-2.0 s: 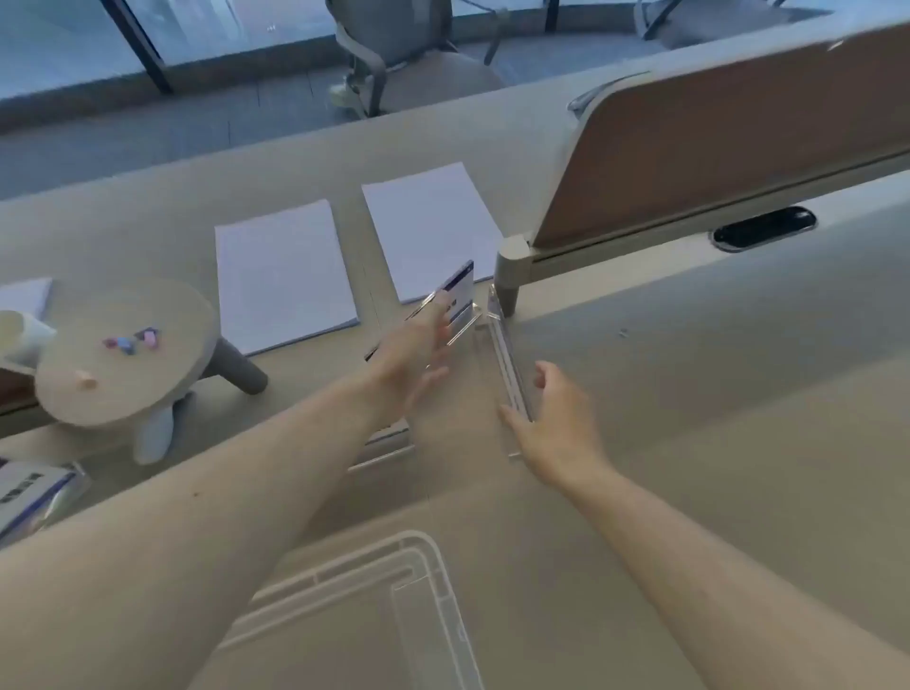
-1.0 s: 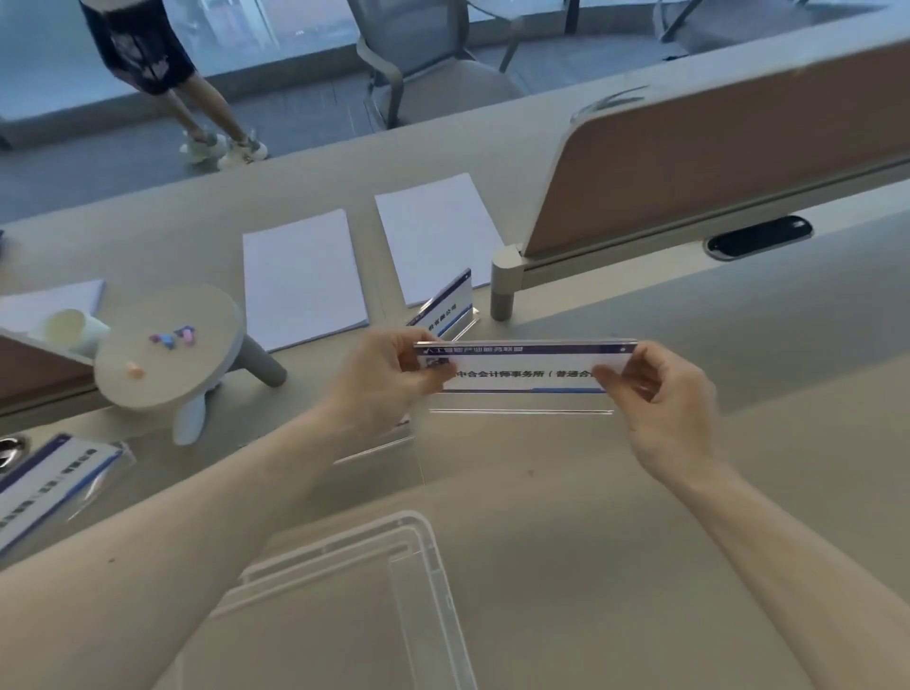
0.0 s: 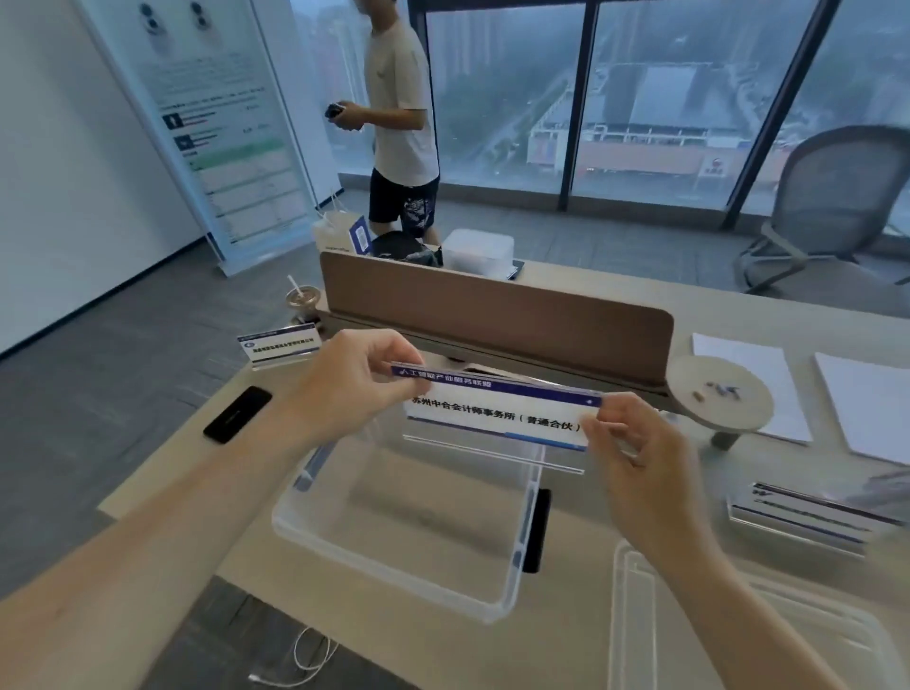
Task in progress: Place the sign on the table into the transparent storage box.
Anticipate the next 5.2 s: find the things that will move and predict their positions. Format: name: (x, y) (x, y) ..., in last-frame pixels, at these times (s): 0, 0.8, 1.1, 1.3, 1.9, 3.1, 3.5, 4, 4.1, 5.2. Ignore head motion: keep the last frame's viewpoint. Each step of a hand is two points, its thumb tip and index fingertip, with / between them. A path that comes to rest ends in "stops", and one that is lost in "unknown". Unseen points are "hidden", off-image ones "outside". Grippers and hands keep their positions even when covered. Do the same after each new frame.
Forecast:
acrylic name sign: (495, 413) (369, 456) (377, 457) (373, 456) (366, 450) (360, 467) stops
acrylic name sign with W logo: (813, 518) (813, 518) (813, 518) (813, 518) (813, 518) (813, 518) (813, 518) (813, 518) (813, 518) outside
left hand: (430, 386)/(426, 372) (358, 447)/(354, 453) (348, 472)/(358, 474) (346, 467)/(356, 467) (349, 456)/(353, 447) (837, 457)/(815, 421) outside/(887, 487) (840, 489)/(773, 466) (819, 491)/(760, 471) (843, 367)/(835, 369)
right hand: (586, 422)/(582, 423) (400, 469)/(411, 467) (386, 490)/(379, 487) (381, 496)/(368, 496) (366, 484)/(371, 486) outside outside outside outside outside

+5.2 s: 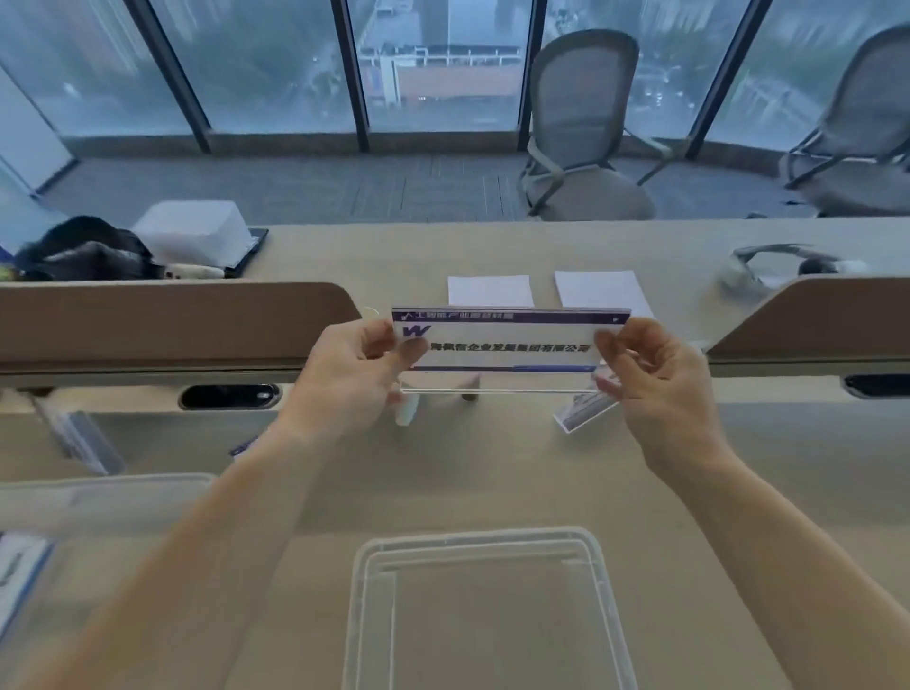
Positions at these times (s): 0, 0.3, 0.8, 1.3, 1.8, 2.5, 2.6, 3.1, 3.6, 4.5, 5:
acrylic name sign with W logo: (509, 346) (410, 326) (212, 494) outside outside (20, 590) (11, 592) (10, 586) (17, 587) (22, 566) (22, 566)
left hand: (427, 341)/(431, 340) (279, 310)/(290, 329) (106, 505)/(156, 483) outside outside outside outside outside outside (27, 458)/(71, 432) (423, 546)/(427, 487)
right hand: (594, 334)/(591, 344) (544, 300)/(530, 315) (265, 456)/(238, 475) outside outside (39, 630)/(76, 605) (34, 627)/(81, 600) (22, 626)/(48, 603) (25, 628)/(73, 593) (196, 506)/(246, 483) (558, 601)/(572, 566)

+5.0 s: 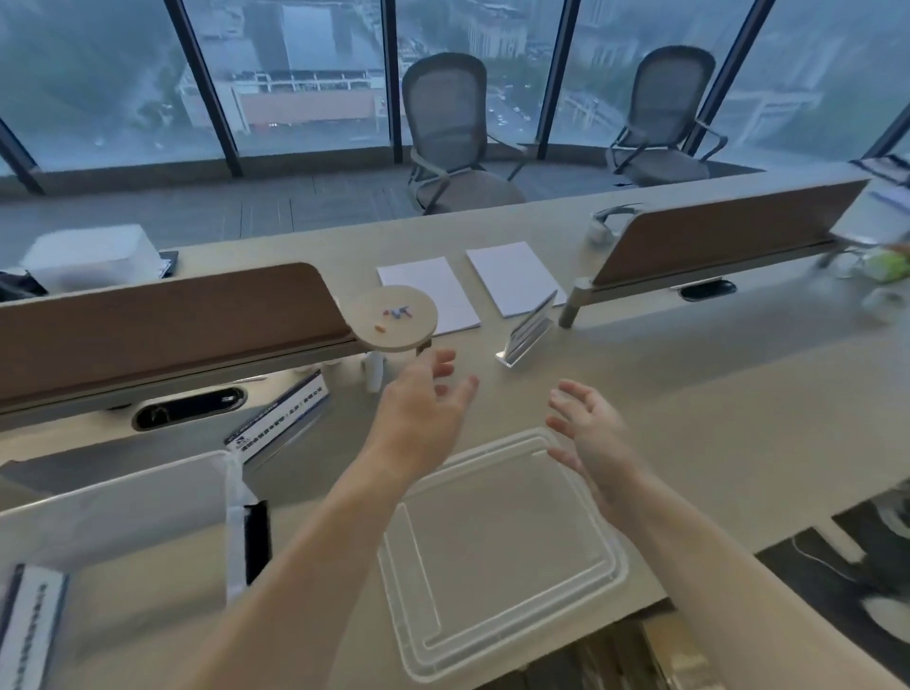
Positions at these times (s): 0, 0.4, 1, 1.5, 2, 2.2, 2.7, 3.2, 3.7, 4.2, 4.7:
acrylic name sign with yellow-blue logo: (526, 331) (526, 331) (526, 331) (524, 331) (514, 354) (522, 367) (540, 317) (538, 249) (354, 377) outside (32, 619)
left hand: (471, 371)/(457, 349) (509, 370)/(493, 362) (530, 351)/(503, 350) (508, 340)/(513, 339) (489, 348)/(496, 349) (501, 358)/(500, 358) (514, 293)/(508, 297) (558, 208)/(537, 78) (332, 355)/(342, 356) outside outside/(0, 630)
right hand: (553, 394)/(554, 383) (611, 378)/(611, 372) (595, 327)/(593, 326) (564, 345)/(566, 339) (549, 337)/(550, 338) (559, 342)/(562, 350) (602, 286)/(591, 292) (646, 196)/(633, 207) (430, 308)/(431, 295) outside/(26, 463) (70, 600)/(59, 576)

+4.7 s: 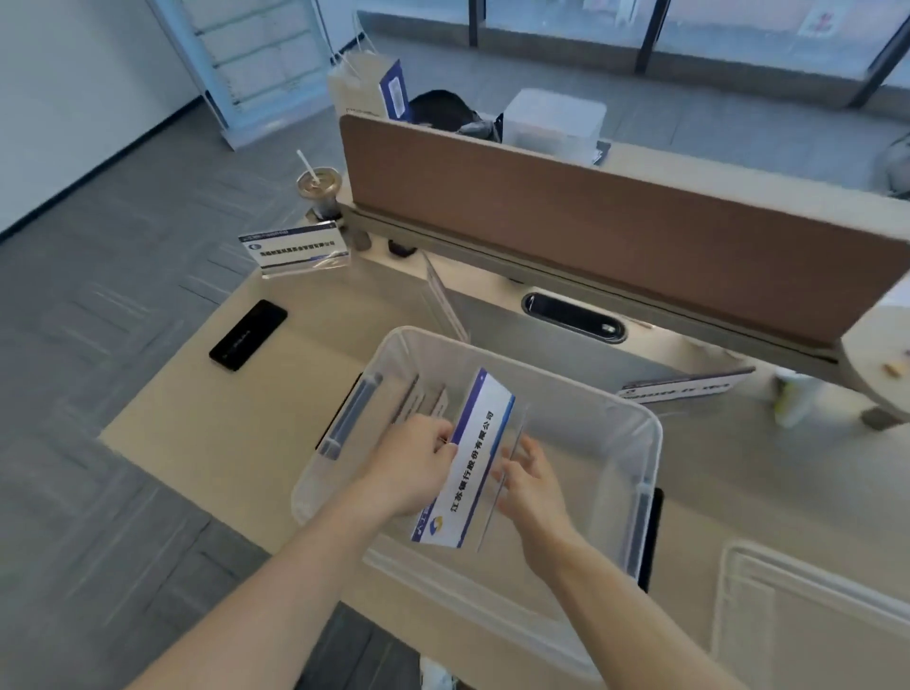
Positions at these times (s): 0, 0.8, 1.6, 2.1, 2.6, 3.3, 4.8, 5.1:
acrylic name sign with yellow-blue logo: (469, 460) (456, 439) (450, 437) (448, 465) stops
acrylic name sign with dark logo: (687, 387) (687, 387) (687, 387) (687, 387) (687, 387) (687, 387) (757, 241) (770, 386)
left hand: (454, 442)/(462, 461) (446, 451)/(443, 458) (439, 453)/(435, 460) (460, 417)/(444, 435) (693, 205)/(676, 214) (661, 399)/(648, 374) (676, 172)/(686, 143) (762, 343)/(782, 337)
right hand: (497, 466)/(495, 438) (466, 471)/(464, 457) (463, 470)/(469, 454) (482, 449)/(495, 433) (850, 351)/(850, 330) (762, 390)/(780, 378) outside (869, 388)/(876, 395)

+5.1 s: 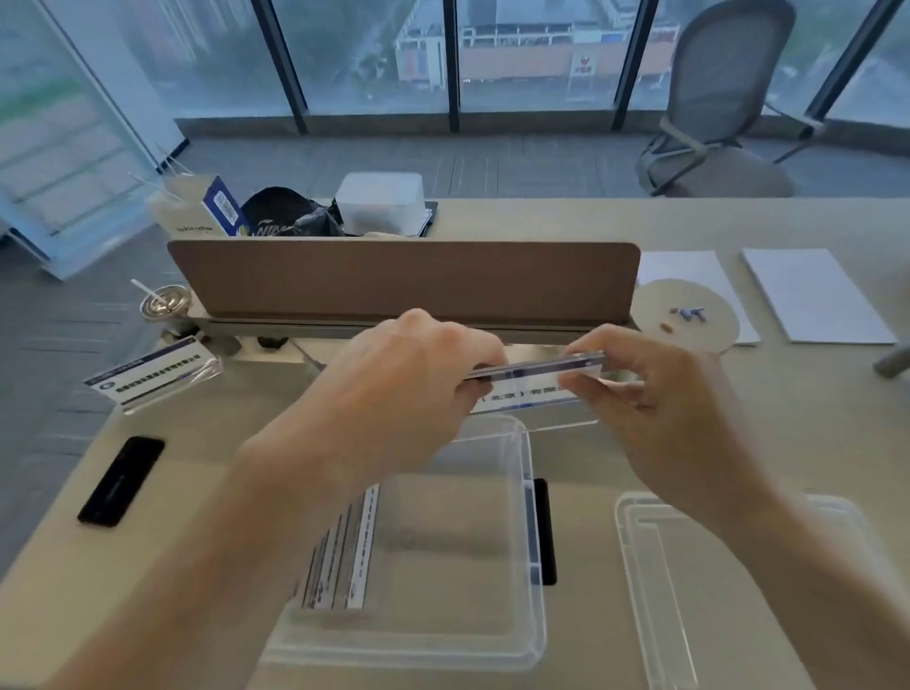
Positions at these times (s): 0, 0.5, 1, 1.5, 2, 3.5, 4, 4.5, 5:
acrylic name sign with dark logo: (526, 390) (394, 444) (388, 527) (394, 534) (391, 527) (393, 513) stops
acrylic name sign with long text: (307, 359) (307, 359) (307, 359) (307, 359) (307, 359) (307, 359) (307, 359) (318, 383) (324, 385)
left hand: (496, 368)/(511, 358) (363, 410)/(369, 410) (378, 503)/(381, 515) (393, 513)/(388, 527) (390, 514)/(380, 524) (208, 292)/(213, 305) (240, 327)/(244, 339) (304, 346)/(301, 348) (289, 386)/(288, 377)
right hand: (564, 376)/(558, 382) (430, 438)/(435, 424) (409, 528)/(428, 494) (418, 536)/(425, 518) (413, 549)/(419, 524) (352, 327)/(354, 313) (319, 352)/(342, 344) (336, 405)/(348, 395) (364, 379)/(366, 378)

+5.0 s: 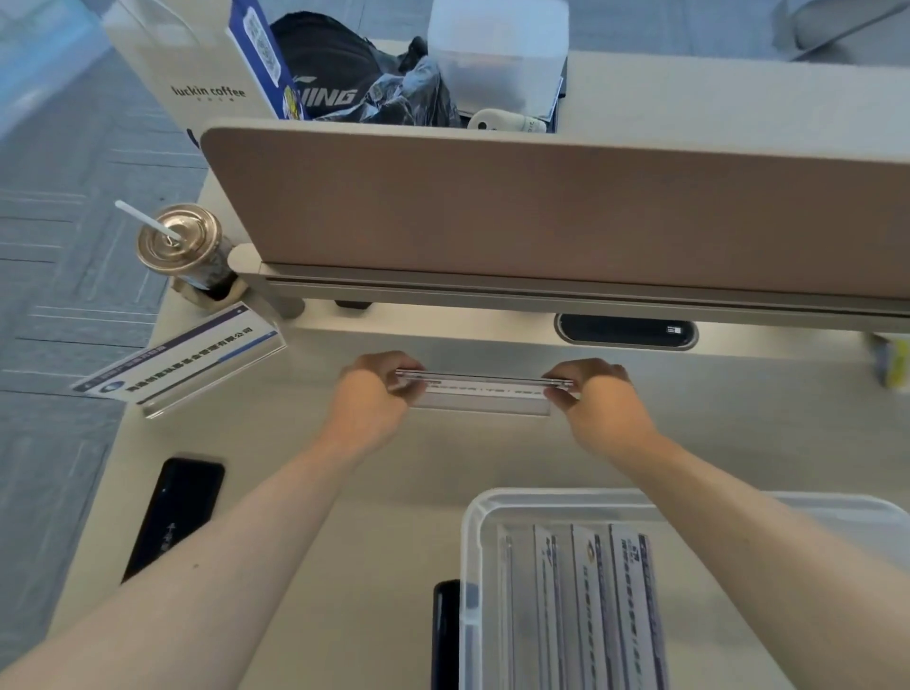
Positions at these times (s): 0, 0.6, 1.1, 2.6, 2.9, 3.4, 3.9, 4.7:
acrylic name sign with long text: (483, 391) (708, 375) outside (729, 663) (735, 670) (719, 666) (722, 672) (746, 686)
left hand: (426, 391)/(423, 377) (567, 309)/(562, 309) outside (731, 654)/outside (732, 656)/outside (724, 658)/outside (723, 659)/outside (766, 657)/(729, 685)
right hand: (551, 385)/(545, 377) (896, 399)/(870, 388) outside (730, 650)/(699, 592) (717, 646)/(686, 591) (704, 643)/(674, 588) (699, 642)/(673, 585) (738, 654)/(710, 585)

